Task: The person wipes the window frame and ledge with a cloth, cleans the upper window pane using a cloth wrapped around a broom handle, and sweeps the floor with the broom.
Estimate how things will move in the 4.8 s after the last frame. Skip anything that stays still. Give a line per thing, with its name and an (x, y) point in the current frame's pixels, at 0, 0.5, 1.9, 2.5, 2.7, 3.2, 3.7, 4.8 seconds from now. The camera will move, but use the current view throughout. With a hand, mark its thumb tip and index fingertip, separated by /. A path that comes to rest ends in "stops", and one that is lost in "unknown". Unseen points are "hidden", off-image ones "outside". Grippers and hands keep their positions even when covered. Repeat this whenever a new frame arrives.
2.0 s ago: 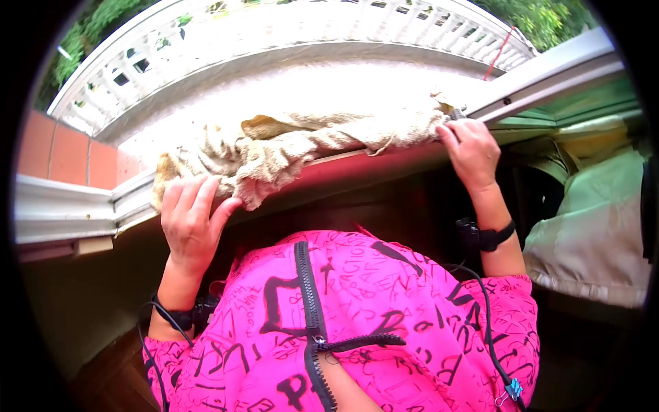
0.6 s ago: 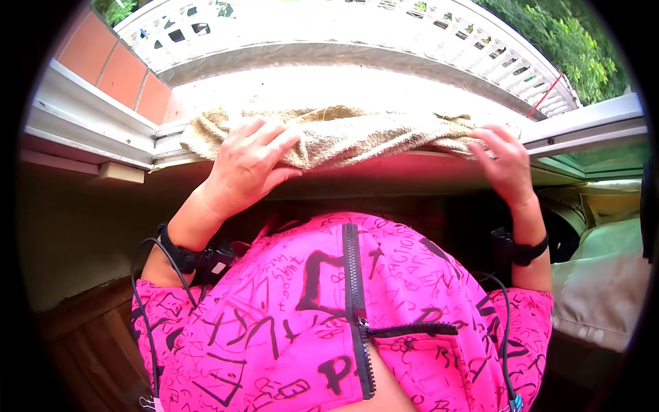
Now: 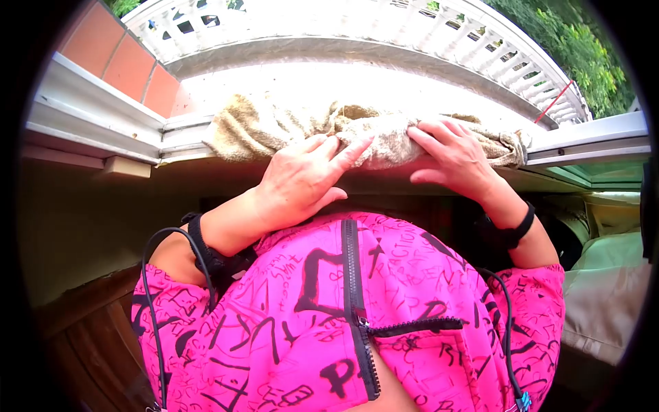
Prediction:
beige cloth: (366, 136) (379, 131) outside (409, 134) (414, 133) (469, 85) (386, 123) (287, 64)
left hand: (337, 192)/(367, 134) (354, 196)/(393, 139) unknown
right hand: (423, 166)/(422, 130) (458, 174)/(463, 162) unknown

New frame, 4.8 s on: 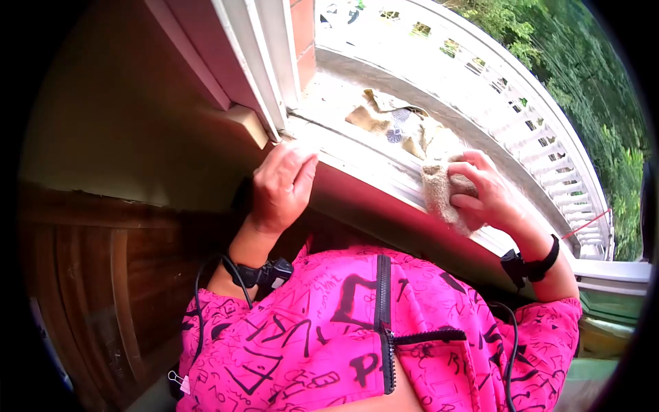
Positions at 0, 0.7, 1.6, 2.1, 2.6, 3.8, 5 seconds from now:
beige cloth: (430, 160) (380, 131) (408, 175) (343, 153) (376, 168) (428, 220) (463, 229)
left hand: (313, 154)/(313, 147) (314, 172)/(313, 168) (312, 195)/(310, 191) (317, 195)/(315, 194) (313, 194)/(311, 190) (311, 166)/(308, 162) (304, 193)/(301, 189)
right hand: (459, 197)/(452, 170) (383, 104)/(384, 92) (398, 221)/(399, 176) (356, 175)/(361, 122) (384, 204)/(394, 174) (418, 246)/(432, 222) (444, 268)/(440, 232)

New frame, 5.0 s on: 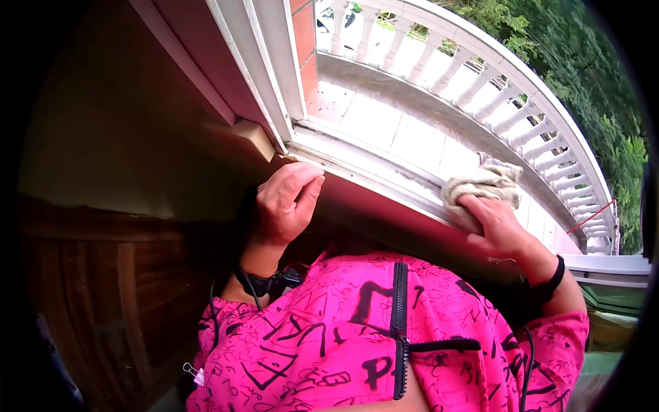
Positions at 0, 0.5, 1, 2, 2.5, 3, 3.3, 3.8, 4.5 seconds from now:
beige cloth: (482, 188) (417, 123) (530, 227) (450, 217) (508, 228) (582, 292) (617, 319) (589, 290) (594, 317)
sliding window sash with white frame: (610, 290) (610, 290) (610, 290) (610, 290) (610, 290) (610, 290) (610, 290) (610, 290) (619, 316)
left hand: (318, 176)/(315, 171) (341, 178)/(342, 172) (361, 182)/(361, 177) (403, 181)/(411, 126) (470, 234)/(494, 207) (577, 310)/(589, 276) (593, 281)/(605, 253) (575, 282)/(587, 265) (594, 282)/(616, 265)
right hand: (472, 232)/(460, 196) (411, 169)/(389, 130) (552, 263)/(547, 252) (456, 203)/(455, 183) (496, 260)/(519, 239) (569, 303)/(588, 271) unknown

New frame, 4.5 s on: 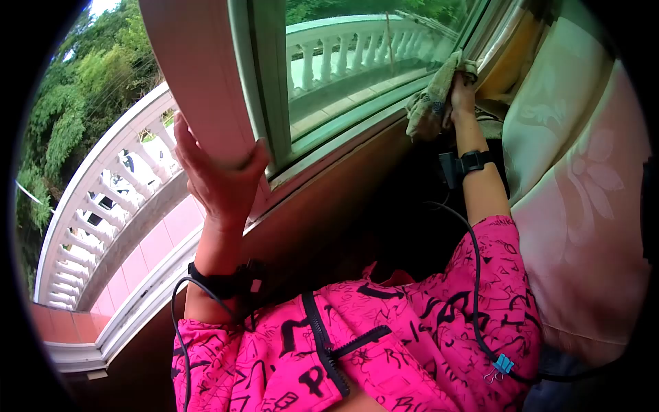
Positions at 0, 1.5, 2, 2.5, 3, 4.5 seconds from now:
beige cloth: (438, 95) (458, 75) (346, 130) (300, 115) (466, 80) (292, 241)
sliding window sash with white frame: (355, 62) (137, 207) (123, 219) stops
right hand: (457, 70)/(454, 75) (446, 67)/(452, 65) (355, 126)/(369, 112) (315, 142)/(303, 127) (472, 62)/(479, 58) (323, 212)/(316, 190)

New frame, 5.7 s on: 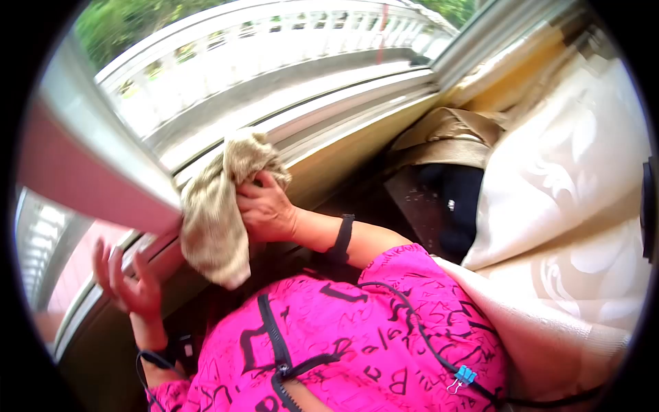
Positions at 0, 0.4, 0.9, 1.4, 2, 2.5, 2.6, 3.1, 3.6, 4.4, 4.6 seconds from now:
beige cloth: (224, 206) (384, 115) (310, 149) (283, 168) (277, 169) (277, 165) (291, 156) (249, 214) (122, 292) hidden hidden
left hand: (128, 250)/(111, 248) (105, 274)/(94, 276) (124, 259)/(113, 260) (129, 256)/(121, 253) (156, 253)/(150, 242) (159, 237)/(154, 225) (152, 240)/(147, 229) (134, 269)/(125, 261) (84, 358)/(77, 357) unknown
right hand: (234, 220)/(226, 208) (390, 112)/(399, 97) (297, 155)/(302, 136) (301, 165)/(302, 146) (289, 159)/(287, 147) (290, 150)/(295, 142) (298, 143)/(305, 133) (237, 221)/(229, 206) (133, 300)/(144, 296) unknown

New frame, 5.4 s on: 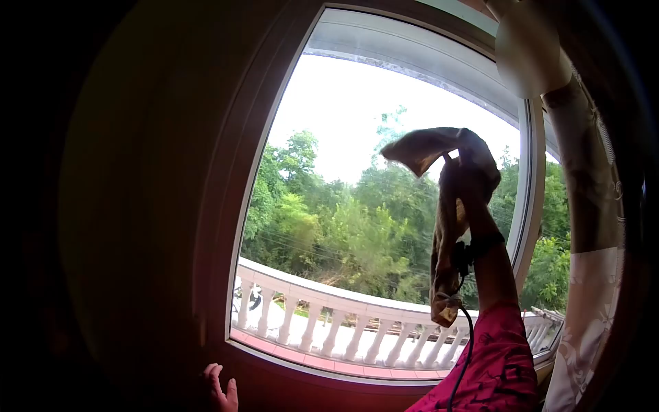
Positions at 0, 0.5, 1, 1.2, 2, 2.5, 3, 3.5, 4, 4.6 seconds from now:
beige cloth: (453, 185) (455, 122) (311, 290) (350, 344) outside outside outside outside outside outside
left hand: (233, 380)/(220, 365) (251, 320)/(227, 301) (237, 338)/(215, 314) (237, 368)/(219, 342) outside outside outside outside outside (112, 398)/(117, 389)
right hand: (439, 164)/(443, 152) (427, 69)/(434, 66) (310, 269)/(306, 257) (353, 319)/(353, 307) outside outside outside outside outside outside

